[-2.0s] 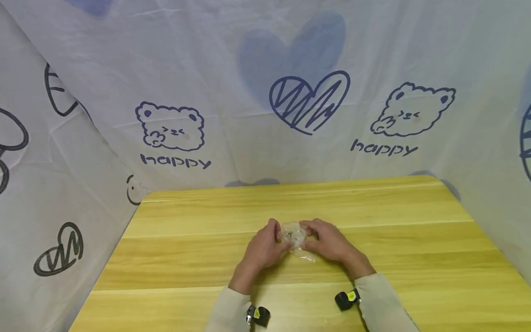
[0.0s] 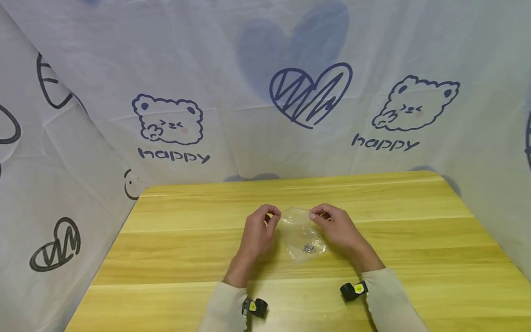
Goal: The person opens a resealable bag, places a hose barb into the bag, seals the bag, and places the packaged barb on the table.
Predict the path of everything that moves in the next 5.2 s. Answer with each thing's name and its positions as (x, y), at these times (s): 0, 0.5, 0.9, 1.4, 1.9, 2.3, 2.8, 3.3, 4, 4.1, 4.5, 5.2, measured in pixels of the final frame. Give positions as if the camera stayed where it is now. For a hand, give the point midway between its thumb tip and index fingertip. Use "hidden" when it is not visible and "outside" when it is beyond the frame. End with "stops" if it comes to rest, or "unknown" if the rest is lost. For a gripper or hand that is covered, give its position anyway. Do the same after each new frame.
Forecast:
clear resealable bag with small metal parts: (301, 235) (309, 214) (300, 224) (300, 222) (296, 226) (295, 223) (297, 223) (292, 224) (300, 222) (301, 221) (304, 220) (298, 225)
left hand: (277, 212) (278, 206) (274, 199) (275, 201) (273, 200) (274, 202) (276, 202) (272, 201) (275, 203) (277, 204) stops
right hand: (306, 212) (320, 202) (317, 203) (317, 203) (316, 205) (315, 207) (312, 205) (306, 219) (311, 208) stops

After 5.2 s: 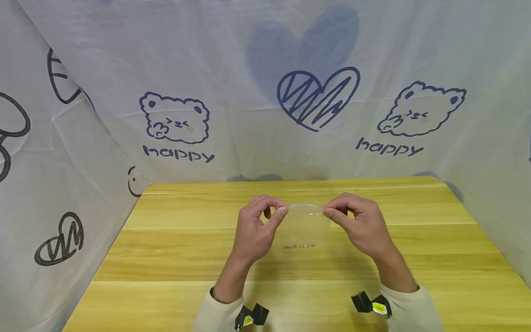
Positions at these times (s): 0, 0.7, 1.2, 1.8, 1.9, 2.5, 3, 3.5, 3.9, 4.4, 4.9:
clear resealable bag with small metal parts: (303, 227) (297, 232) (299, 233) (297, 237) (295, 239) (298, 240) (297, 237) (293, 230) (294, 241) stops
left hand: (285, 207) (286, 212) (288, 215) (289, 219) (290, 220) (295, 221) (285, 219) (271, 209) (273, 218) (273, 213) (276, 220)
right hand: (320, 210) (311, 213) (306, 217) (301, 221) (301, 221) (299, 221) (306, 220) (313, 215) (313, 222) (306, 214) (306, 212)

